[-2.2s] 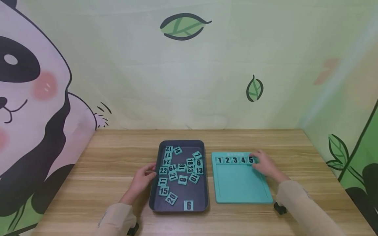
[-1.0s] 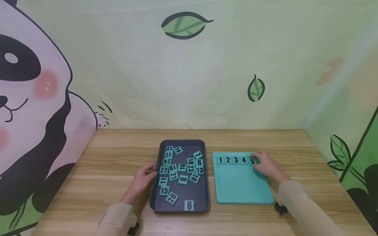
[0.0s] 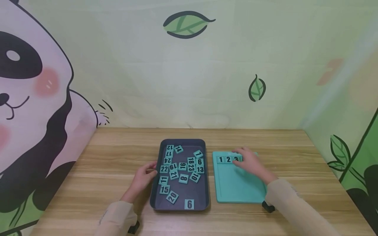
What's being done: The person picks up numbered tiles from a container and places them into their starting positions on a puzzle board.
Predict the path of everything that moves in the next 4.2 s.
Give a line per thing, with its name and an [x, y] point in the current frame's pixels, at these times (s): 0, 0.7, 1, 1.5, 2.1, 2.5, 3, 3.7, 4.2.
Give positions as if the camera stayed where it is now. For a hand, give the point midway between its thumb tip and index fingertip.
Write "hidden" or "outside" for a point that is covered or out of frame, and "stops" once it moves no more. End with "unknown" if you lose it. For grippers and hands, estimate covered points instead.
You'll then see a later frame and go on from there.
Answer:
teal number 6 tile: [190, 205] [190, 205] [190, 205] [190, 205] [190, 200] [190, 198] [190, 192] [212, 166] [223, 165]
right hand: [226, 154] [200, 169] [192, 177] [185, 189] [185, 191] [185, 191] [187, 186] [209, 162] [218, 162]

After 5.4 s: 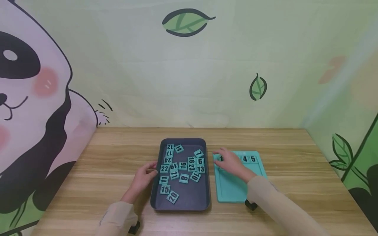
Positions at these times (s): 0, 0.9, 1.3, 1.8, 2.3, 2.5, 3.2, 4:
teal number 7 tile: [199, 153] [198, 154] [196, 153] [195, 153] [195, 153] [196, 152] [203, 156] [226, 161]
right hand: [209, 154] [193, 151] [192, 151] [191, 150] [192, 150] [193, 148] [201, 153] [221, 158]

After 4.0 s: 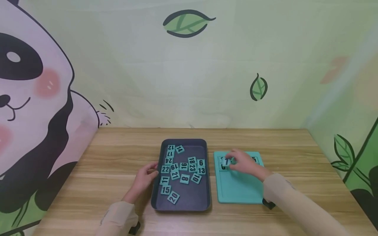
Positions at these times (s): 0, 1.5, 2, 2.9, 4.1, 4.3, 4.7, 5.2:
teal number 8 tile: [185, 179] [185, 179] [185, 179] [184, 180] [183, 177] [187, 175] [197, 168] [217, 162]
right hand: [222, 159] [215, 161] [197, 165] [182, 175] [183, 172] [186, 170] [195, 165] [214, 158]

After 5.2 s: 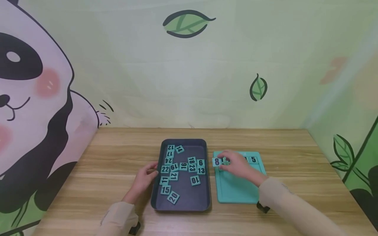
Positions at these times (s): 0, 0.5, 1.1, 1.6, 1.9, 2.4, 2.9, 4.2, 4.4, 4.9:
teal number 8 tile: [217, 162] [234, 160] [240, 167] stops
teal number 9 tile: [201, 163] [201, 163] [201, 163] [201, 163] [201, 163] [201, 163] [201, 163] [200, 168] [200, 171] [197, 178]
teal number 13 tile: [201, 170] [201, 170] [201, 170] [201, 170] [201, 170] [201, 170] [201, 170] [200, 176] [200, 179] [191, 185]
right hand: [213, 159] [230, 157] [235, 162] [234, 162] [227, 159] [211, 158] [200, 157] [195, 163] [195, 166] [193, 170]

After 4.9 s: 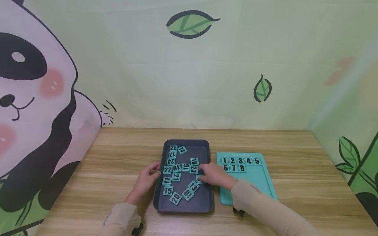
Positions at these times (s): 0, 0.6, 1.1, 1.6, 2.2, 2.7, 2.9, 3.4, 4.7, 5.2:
teal number 9 tile: [200, 179] [198, 181] [199, 181] [199, 183] [202, 175] [219, 165] [229, 162] [245, 162] [250, 168] [250, 168]
right hand: [195, 171] [198, 177] [196, 175] [196, 178] [200, 171] [215, 161] [224, 159] [239, 158] [238, 159] [219, 162]

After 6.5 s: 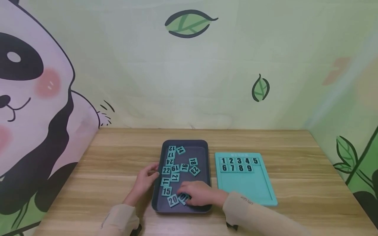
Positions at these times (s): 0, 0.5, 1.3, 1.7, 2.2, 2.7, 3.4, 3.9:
teal number 10 tile: [184, 198] [185, 195] [186, 196] [193, 187] [210, 178] [231, 174] [251, 168] [258, 168]
right hand: [180, 192] [179, 190] [184, 189] [191, 182] [207, 174] [226, 170] [245, 164] [250, 163]

